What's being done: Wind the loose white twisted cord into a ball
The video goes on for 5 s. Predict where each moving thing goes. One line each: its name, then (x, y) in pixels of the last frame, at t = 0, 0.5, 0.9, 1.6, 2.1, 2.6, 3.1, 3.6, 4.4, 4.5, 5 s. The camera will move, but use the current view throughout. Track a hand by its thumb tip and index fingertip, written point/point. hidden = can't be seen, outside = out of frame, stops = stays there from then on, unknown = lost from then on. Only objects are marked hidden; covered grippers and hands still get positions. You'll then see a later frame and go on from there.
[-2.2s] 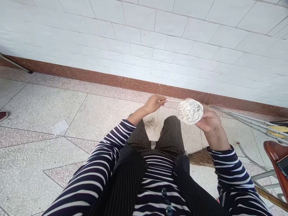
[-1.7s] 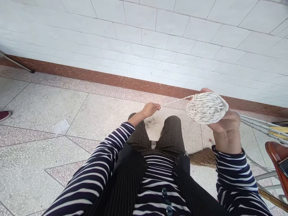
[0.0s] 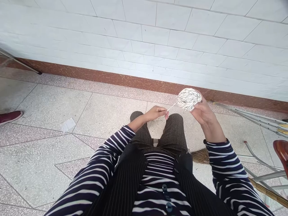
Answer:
ball of white twisted cord: (189, 99) (188, 94) (195, 92) (205, 42) outside outside outside outside (194, 38) (192, 42) (199, 59)
loose white twisted cord: (167, 111) (164, 116) (164, 112) (173, 76) (167, 87) (168, 67) (173, 67) (165, 95) (160, 90) (169, 90) (161, 103)
left hand: (169, 113)/(168, 118) (166, 118)/(165, 122) (164, 114)/(165, 115) (175, 80)/(173, 89) (169, 90)/(167, 96) (167, 71)/(169, 74) (178, 67)/(178, 77) (163, 95)/(164, 94) (163, 92)/(163, 92) (169, 89)/(170, 85) (160, 104)/(160, 109)
right hand: (190, 104)/(191, 92) (190, 96)/(190, 93) (195, 96)/(193, 89) (196, 57)/(209, 31) unknown

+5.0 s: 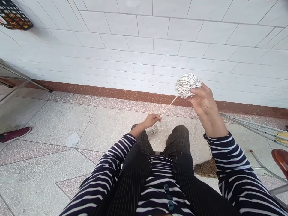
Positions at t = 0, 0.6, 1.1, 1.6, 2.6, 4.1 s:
ball of white twisted cord: (188, 85) (181, 93) (176, 103) (176, 120) (190, 114) hidden
loose white twisted cord: (162, 116) (168, 112) (158, 123) (166, 114) (162, 121) (153, 111)
left hand: (161, 117)/(160, 122) (170, 113)/(169, 119) (164, 113)/(162, 119) (168, 113)/(168, 116) (160, 122)/(161, 126) (150, 113)/(154, 110)
right hand: (188, 90)/(189, 83) (179, 98)/(183, 85) (174, 110)/(175, 100) (180, 124)/(172, 107) (192, 114)/(184, 105) unknown

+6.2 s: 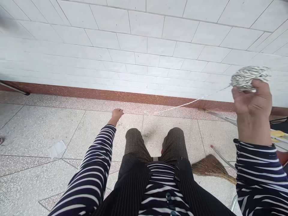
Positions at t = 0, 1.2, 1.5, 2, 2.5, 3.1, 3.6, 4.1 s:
ball of white twisted cord: (249, 78) (199, 86) (173, 102) (190, 103) (210, 114) (198, 109) (185, 109) (178, 113)
loose white twisted cord: (152, 114) (152, 117) (154, 135) (169, 117) (149, 112) (178, 119) (172, 121) (165, 125)
left hand: (123, 112)/(124, 113) (152, 118)/(153, 121) (172, 107)/(171, 101) (169, 119)/(169, 125) (145, 113)/(145, 116) (175, 122)/(179, 119) (176, 113)/(175, 112) (166, 127)/(163, 134)
right hand: (247, 79)/(256, 79) (201, 91)/(200, 79) (178, 106)/(176, 92) (193, 107)/(192, 95) (213, 122)/(214, 106) (200, 117)/(202, 98) (188, 117)/(189, 97) (175, 120)/(177, 108)

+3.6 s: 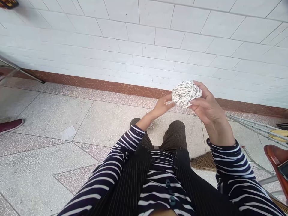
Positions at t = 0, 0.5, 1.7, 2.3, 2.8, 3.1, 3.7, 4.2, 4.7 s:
ball of white twisted cord: (186, 94) (180, 102) (189, 94) (196, 88) (211, 86) (275, 73) (224, 72) (234, 85) (198, 79)
loose white twisted cord: (173, 110) (166, 112) (165, 114) (166, 116) (168, 126) (158, 109) (177, 109) (164, 100) (179, 104)
left hand: (177, 102)/(177, 101) (168, 115)/(164, 121) (166, 118)/(166, 115) (163, 121)/(164, 118) (166, 123)/(167, 124) (149, 114)/(150, 117) (176, 115)/(179, 112) (164, 102)/(166, 102) (180, 109)/(179, 110)
right hand: (187, 101)/(190, 83) (176, 110)/(179, 98) (189, 98)/(192, 88) (196, 94)/(198, 83) (214, 94)/(219, 82) (282, 86)/outside (221, 83)/(230, 72) (231, 90)/(236, 86) (198, 84)/(204, 69)

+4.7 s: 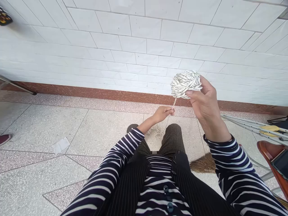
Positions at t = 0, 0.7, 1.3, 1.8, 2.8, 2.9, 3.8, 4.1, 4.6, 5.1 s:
ball of white twisted cord: (186, 84) (177, 94) (183, 101) (173, 120) (173, 110) (172, 118) (177, 117) (192, 107) (190, 97) (176, 100)
loose white twisted cord: (173, 107) (155, 133) (162, 126) (162, 114) (163, 117) (161, 116) (163, 114) (162, 118) (160, 117) (168, 110)
left hand: (174, 112)/(174, 114) (167, 109)/(168, 102) (162, 131)/(160, 138) (161, 111)/(158, 119) (164, 119)/(161, 125) (162, 117)/(160, 122) (163, 114)/(162, 119) (162, 120)/(161, 125) (160, 120)/(158, 125) (171, 110)/(170, 114)
right hand: (186, 89)/(190, 75) (176, 100)/(180, 85) (180, 105)/(187, 95) (170, 125)/(170, 114) (171, 116)/(174, 105) (171, 123)/(170, 113) (182, 123)/(173, 107) (191, 111)/(186, 98) (191, 100)/(189, 88) (176, 104)/(178, 92)

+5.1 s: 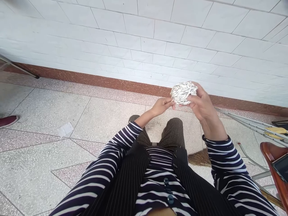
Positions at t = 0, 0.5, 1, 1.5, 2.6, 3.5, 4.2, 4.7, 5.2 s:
ball of white twisted cord: (183, 93) (237, 62) (257, 59) (285, 56) (167, 117) (204, 96) (255, 86) (217, 82) (190, 66)
loose white twisted cord: (172, 103) (165, 103) (162, 92) (149, 95) (156, 120) (162, 112) (150, 108) (159, 106) (177, 89)
left hand: (175, 103)/(174, 108) (166, 105)/(165, 109) (160, 92)/(160, 97) (149, 97)/(151, 95) (163, 108)/(162, 111) (161, 114)/(161, 116) (145, 106)/(149, 106) (155, 106)/(159, 103) (178, 93)/(179, 86)
right hand: (183, 98)/(186, 84) (230, 77)/(250, 52) unknown

